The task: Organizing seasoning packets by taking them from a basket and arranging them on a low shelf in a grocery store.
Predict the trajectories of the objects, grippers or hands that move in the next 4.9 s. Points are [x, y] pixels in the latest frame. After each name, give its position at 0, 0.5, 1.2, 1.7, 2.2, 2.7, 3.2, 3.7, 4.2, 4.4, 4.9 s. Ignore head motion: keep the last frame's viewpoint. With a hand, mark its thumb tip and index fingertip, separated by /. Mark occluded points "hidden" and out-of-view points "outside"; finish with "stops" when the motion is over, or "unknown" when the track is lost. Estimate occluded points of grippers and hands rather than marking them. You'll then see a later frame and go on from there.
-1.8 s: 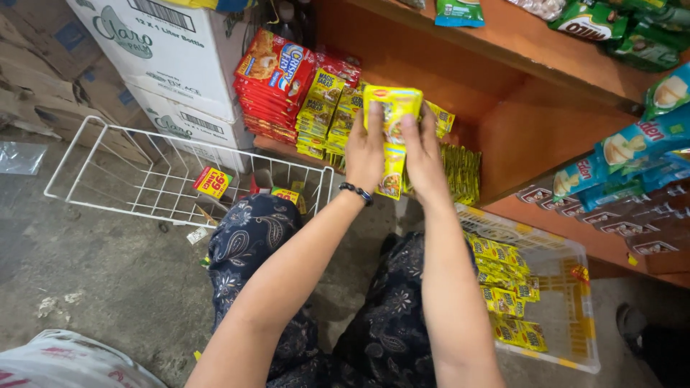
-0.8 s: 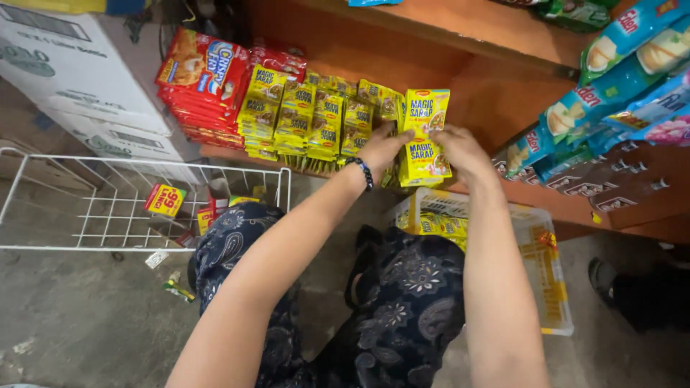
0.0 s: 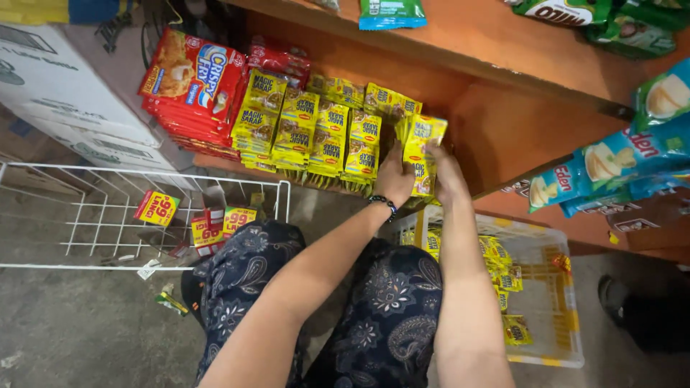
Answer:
folded stack of yellow Magic Sarap packets: [420, 152] [429, 148] [407, 151] [401, 151] [394, 149] [398, 150] [398, 153] stops
long strip of yellow Magic Sarap packets: hidden hidden hidden hidden hidden hidden hidden hidden [479, 290] [472, 299] [492, 302]
left hand: [408, 163]/[401, 139] [433, 185]/[409, 173] [407, 180]/[390, 177] [401, 180]/[387, 183] [399, 183]/[384, 184] [399, 184]/[383, 180] [399, 190]/[379, 185] [410, 210]/[402, 200] [418, 234]/[409, 218] [442, 260]/[435, 241] [461, 291]/[459, 277]
right hand: [428, 145]/[420, 142] [445, 135]/[431, 138] [422, 136]/[410, 140] [416, 139]/[416, 137] [401, 142]/[418, 125] [402, 143]/[423, 128] [407, 146]/[427, 132] [433, 170]/[435, 162] [443, 283]/[442, 276] [454, 301]/[465, 296] [465, 290]/[468, 291]

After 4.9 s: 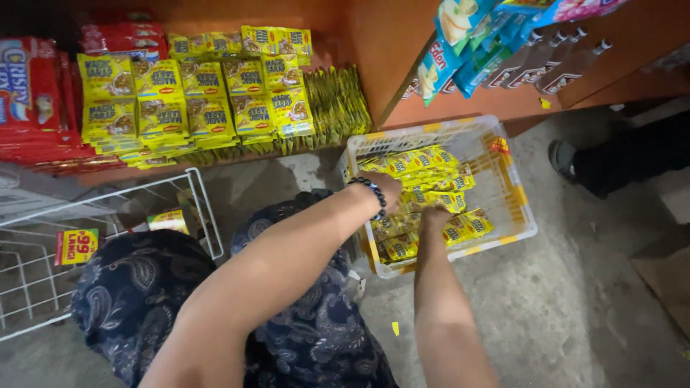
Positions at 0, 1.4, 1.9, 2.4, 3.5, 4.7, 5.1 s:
long strip of yellow Magic Sarap packets: [429, 203] [437, 138] [309, 20] [129, 93] [100, 112] [98, 88] [120, 83]
left hand: [392, 204]/[388, 192] [378, 147]/[378, 120] [183, 102]/[189, 74] outside/[11, 35] [46, 70]/[1, 28] [82, 60]/[66, 34] [129, 69]/[109, 35]
right hand: [409, 202]/[414, 202] [485, 108]/[489, 106] unknown

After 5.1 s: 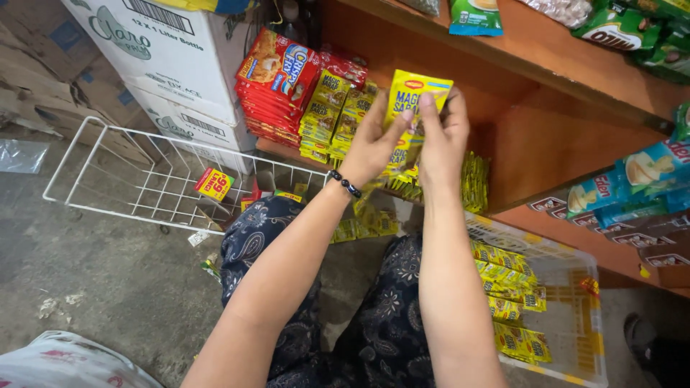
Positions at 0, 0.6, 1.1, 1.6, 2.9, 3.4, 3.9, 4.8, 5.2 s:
long strip of yellow Magic Sarap packets: [411, 121] [359, 120] [324, 126] [349, 133] [406, 128] [418, 128] [421, 126] [421, 132] [405, 126]
left hand: [409, 113]/[406, 89] [333, 70]/[335, 64] [256, 55]/[259, 44] [278, 56]/[276, 46] [378, 93]/[389, 81] [401, 111]/[411, 101] [415, 125]/[407, 103] [424, 138]/[405, 113] [406, 123]/[388, 101]
right hand: [429, 96]/[428, 90] [376, 161]/[373, 151] [397, 218]/[385, 200] [437, 203]/[431, 175] [438, 127]/[443, 113] [447, 113]/[460, 105] [445, 106]/[457, 106] [476, 105]/[448, 104] [433, 109]/[434, 92]

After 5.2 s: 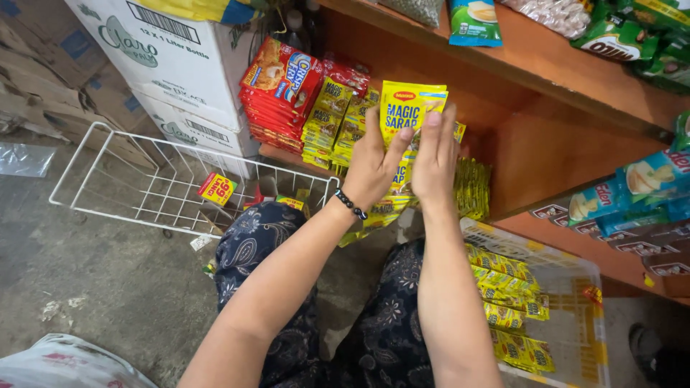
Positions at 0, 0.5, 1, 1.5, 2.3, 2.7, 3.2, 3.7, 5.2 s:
long strip of yellow Magic Sarap packets: [408, 131] [383, 116] [408, 116] [365, 106] [376, 113] [388, 106] [401, 127] [405, 127] [357, 124]
left hand: [408, 129]/[390, 107] [383, 105]/[369, 93] [400, 116]/[385, 92] [347, 91]/[332, 69] [319, 50]/[302, 25] [366, 78]/[363, 54] [380, 100]/[382, 75] [378, 100]/[387, 81] [341, 77]/[339, 63]
right hand: [435, 115]/[436, 98] [398, 119]/[412, 106] [416, 109]/[418, 100] [368, 160]/[368, 139] [427, 166]/[436, 155] [430, 125]/[436, 101] [435, 107]/[447, 77] [434, 101]/[456, 87] [378, 135]/[389, 108]

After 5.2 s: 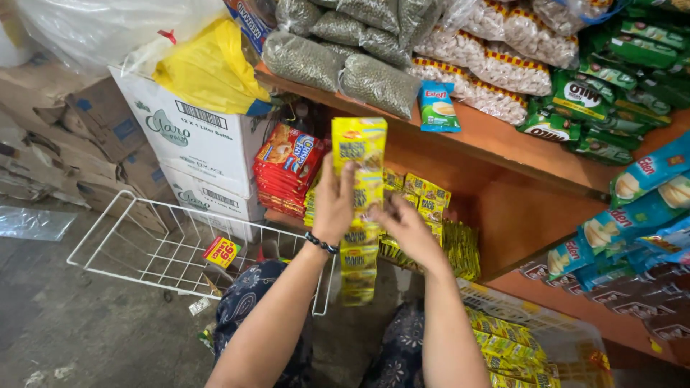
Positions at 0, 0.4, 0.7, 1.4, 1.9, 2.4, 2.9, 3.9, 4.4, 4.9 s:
long strip of yellow Magic Sarap packets: [361, 199] [343, 202] [367, 200] [353, 212] [344, 187] [374, 196] [375, 206] [405, 209] [412, 213] [410, 211]
left hand: [350, 165]/[348, 154] [307, 152]/[306, 147] [337, 162]/[329, 151] [317, 165]/[314, 157] [313, 158]/[302, 144] [354, 172]/[343, 153] [349, 167]/[339, 150] [389, 199]/[381, 179] [393, 204]/[388, 187] [398, 208]/[391, 194]
right hand: [379, 208]/[387, 187] [387, 273]/[374, 253] [409, 237]/[414, 224] [408, 246]/[403, 239] [397, 248]/[399, 224] [423, 224]/[433, 208] [417, 252]/[411, 225] [432, 202]/[445, 187] [440, 194]/[446, 186] [441, 191]/[440, 172]

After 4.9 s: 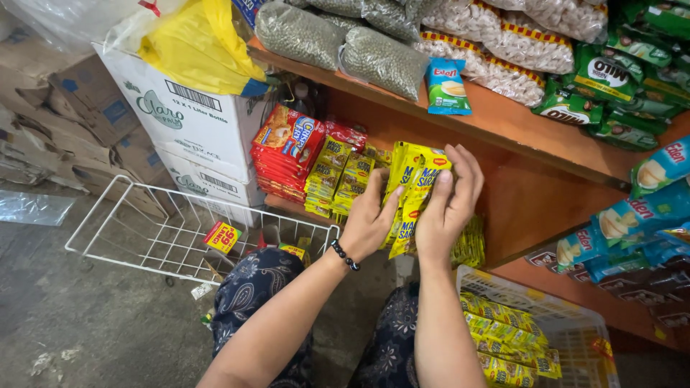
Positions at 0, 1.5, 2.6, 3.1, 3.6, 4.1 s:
long strip of yellow Magic Sarap packets: [414, 194] [422, 186] [419, 194] [420, 213] [484, 221] [495, 240]
left hand: [400, 190]/[393, 175] [410, 192]/[402, 166] [413, 193]/[396, 171] [418, 196]/[409, 187] [480, 199]/[467, 202] [489, 234]/[481, 228]
right hand: [448, 173]/[448, 152] [449, 179]/[452, 163] [451, 177]/[448, 164] [448, 176]/[449, 169] [489, 232]/[502, 209] [506, 246]/[505, 238]

